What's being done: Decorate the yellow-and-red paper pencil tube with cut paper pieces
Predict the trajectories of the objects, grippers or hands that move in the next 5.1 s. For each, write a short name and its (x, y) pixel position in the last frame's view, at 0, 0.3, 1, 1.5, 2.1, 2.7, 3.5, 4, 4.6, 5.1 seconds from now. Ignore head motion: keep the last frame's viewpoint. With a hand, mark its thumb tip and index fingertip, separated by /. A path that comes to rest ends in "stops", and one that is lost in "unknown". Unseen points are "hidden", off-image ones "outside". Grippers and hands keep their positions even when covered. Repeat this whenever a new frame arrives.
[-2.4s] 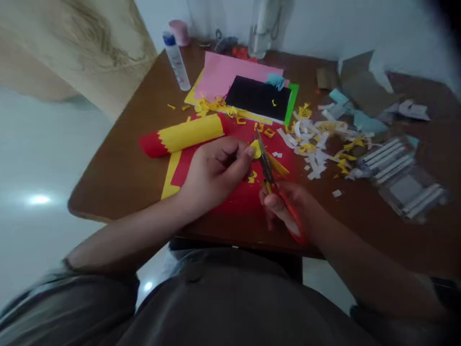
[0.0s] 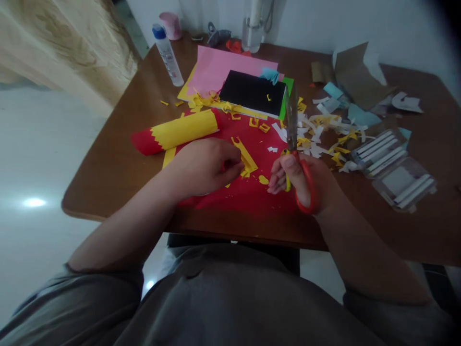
red-handled scissors: (293, 151) (296, 151) (287, 155) (293, 156) (267, 169) (264, 171) (275, 163) (289, 166) (263, 176) (265, 174)
folded yellow paper strip: (245, 157) (245, 157) (251, 136) (246, 161) (228, 137) (231, 150) (231, 150) (258, 162) (232, 118) (239, 129)
left hand: (241, 170)/(229, 175) (235, 160)/(242, 154) (255, 144)/(244, 147) (263, 158)/(248, 181) (239, 130)/(235, 157) (251, 143)/(241, 169) (258, 146)/(243, 167) (267, 152)/(250, 173) (253, 139)/(241, 163) (264, 148)/(250, 171)
right hand: (276, 152)/(275, 174) (280, 149)/(276, 173) (258, 165)/(269, 164) (263, 173)/(272, 172) (270, 184)/(258, 203) (264, 186)/(262, 205) (256, 174)/(260, 189) (253, 187)/(269, 182) (248, 191)/(254, 204) (255, 187)/(256, 202)

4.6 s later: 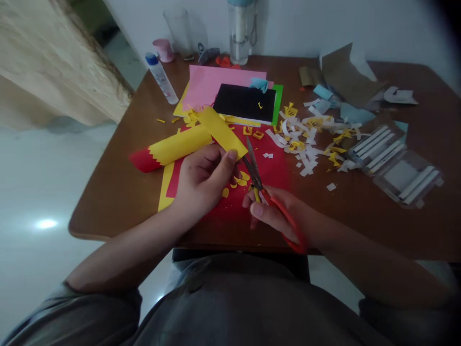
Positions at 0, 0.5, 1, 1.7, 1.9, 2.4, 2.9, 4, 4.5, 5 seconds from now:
folded yellow paper strip: (223, 133) (230, 142) (229, 144) (228, 144) (228, 144) (235, 139) (240, 138) (262, 139) (266, 140) (268, 149)
left hand: (243, 152)/(236, 174) (254, 159)/(245, 181) (253, 161)/(245, 183) (257, 173)/(241, 187) (257, 178)/(239, 188) (248, 166)/(235, 183) (252, 175)/(230, 188) (251, 166)/(235, 181) (252, 159)/(248, 180) (263, 175)/(246, 190)
right hand: (243, 203)/(253, 213) (250, 198)/(255, 211) (252, 197)/(256, 212) (252, 206)/(265, 213) (250, 211)/(267, 215) (249, 208)/(268, 213) (251, 212)/(270, 215) (251, 211)/(272, 213) (258, 208)/(270, 211) (258, 217)/(273, 214)

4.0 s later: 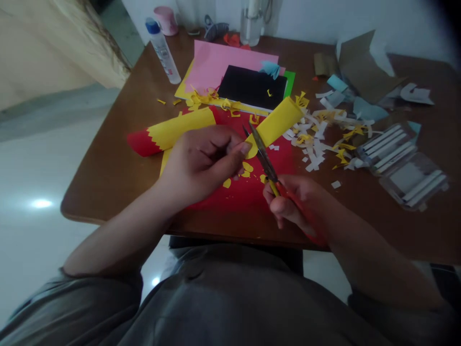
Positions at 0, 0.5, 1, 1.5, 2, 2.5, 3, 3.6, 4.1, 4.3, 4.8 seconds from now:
folded yellow paper strip: (275, 125) (282, 126) (282, 136) (283, 152) (279, 160) (282, 159) (284, 153) (283, 148) (282, 144) (283, 138) (282, 142)
left hand: (261, 155)/(240, 171) (265, 146)/(255, 170) (275, 165)/(252, 181) (263, 159)/(244, 175) (260, 148)/(244, 165) (265, 151)/(246, 164) (259, 148)/(248, 168) (259, 151)/(247, 173) (263, 155)/(245, 173) (266, 156)/(249, 174) (266, 158)/(246, 176)
right hand: (258, 203)/(276, 207) (266, 200)/(274, 204) (265, 210)/(276, 207) (272, 206)/(283, 207) (266, 203)/(276, 209) (268, 195)/(274, 204) (274, 192)/(275, 207) (272, 196)/(275, 208) stops

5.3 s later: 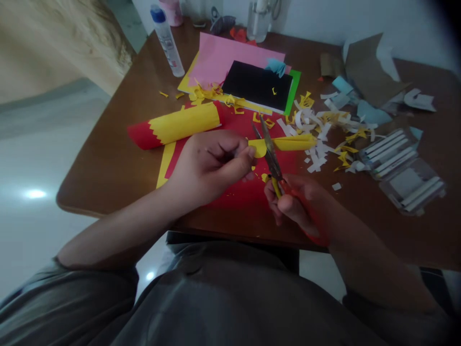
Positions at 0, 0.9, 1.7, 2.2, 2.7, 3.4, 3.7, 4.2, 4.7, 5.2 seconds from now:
folded yellow paper strip: (287, 143) (289, 160) (283, 168) hidden hidden hidden hidden hidden hidden hidden
small yellow paper circle: hidden (256, 142) (255, 147) (252, 153) (261, 142) (257, 149) (256, 150) (256, 154) (254, 156) (255, 159)
left hand: (272, 158)/(247, 178) (277, 148)/(259, 165) (277, 158)/(253, 176) (267, 169)/(248, 180) (274, 146)/(260, 168) (274, 162)/(252, 180) (268, 162)/(250, 179) (266, 168)/(250, 182) (268, 165)/(248, 180) (277, 176)/(247, 180)
right hand: (272, 198)/(277, 205) (274, 195)/(277, 205) (267, 203)/(279, 207) (268, 208)/(280, 209) (276, 190)/(279, 203) (269, 199)/(280, 206) (277, 199)/(286, 207) (282, 198)/(286, 210) (276, 204)/(287, 210) (265, 210)/(283, 209)

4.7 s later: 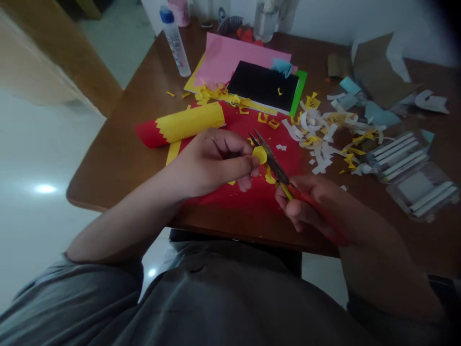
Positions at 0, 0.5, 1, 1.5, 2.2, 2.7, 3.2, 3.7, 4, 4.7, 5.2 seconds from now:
red-handled scissors: (282, 178) (283, 180) (313, 148) (320, 141) (320, 144) (311, 146) (310, 147) (295, 169) (322, 143) (282, 162) (276, 171)
folded yellow paper strip: hidden hidden (260, 174) (260, 174) (260, 174) (260, 174) (240, 166) (287, 191) (305, 164) (281, 117) (282, 130)
left hand: (273, 165)/(252, 180) (283, 177)/(251, 180) (252, 160)/(233, 168) (261, 167)/(245, 167) (259, 167)/(247, 170) (256, 169)/(246, 167) (232, 155)/(239, 139) (268, 182)/(268, 150) (278, 174)/(268, 173) (263, 128)/(241, 146) (267, 138)/(248, 158)
right hand: (281, 204)/(291, 211) (269, 211)/(287, 210) (303, 147)/(293, 183) (311, 137)/(296, 179) (309, 141)/(294, 178) (294, 152)/(288, 186) (302, 150)/(286, 187) (260, 186)/(277, 177) (280, 164)/(287, 166) (265, 181)/(272, 195) (261, 189)/(273, 199)

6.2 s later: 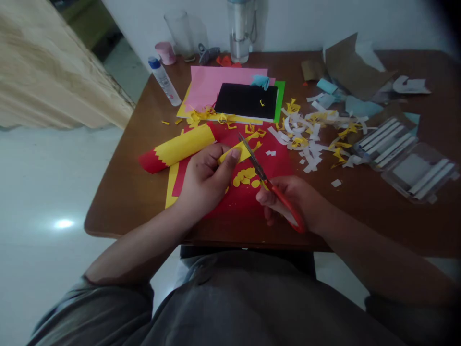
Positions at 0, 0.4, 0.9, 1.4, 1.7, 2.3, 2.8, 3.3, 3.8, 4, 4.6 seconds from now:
red-handled scissors: (262, 175) (263, 175) (310, 145) (286, 162) (287, 159) (258, 187) (255, 189) (259, 184) stops
folded yellow paper strip: (235, 153) (234, 153) (252, 175) (258, 177) (253, 163) (226, 139) (210, 129) (234, 153) (234, 156) (234, 162) (231, 159)
left hand: (249, 150)/(235, 171) (246, 148)/(234, 170) (270, 192)/(251, 187) (273, 192)/(247, 195) (267, 179)/(245, 194) (235, 146)/(230, 171) (220, 135)/(222, 160) (251, 162)/(245, 182) (256, 162)/(249, 186) (258, 167)/(251, 193) (253, 166)/(240, 192)
right hand: (245, 201)/(265, 206) (245, 201)/(260, 203) (269, 164)/(270, 169) (255, 194)/(268, 187) (258, 184)/(266, 187) (256, 218)/(259, 218) (244, 227)/(259, 219) (253, 216)/(260, 217) (255, 214)/(258, 215) (249, 216)/(261, 215) (256, 209)/(268, 217)

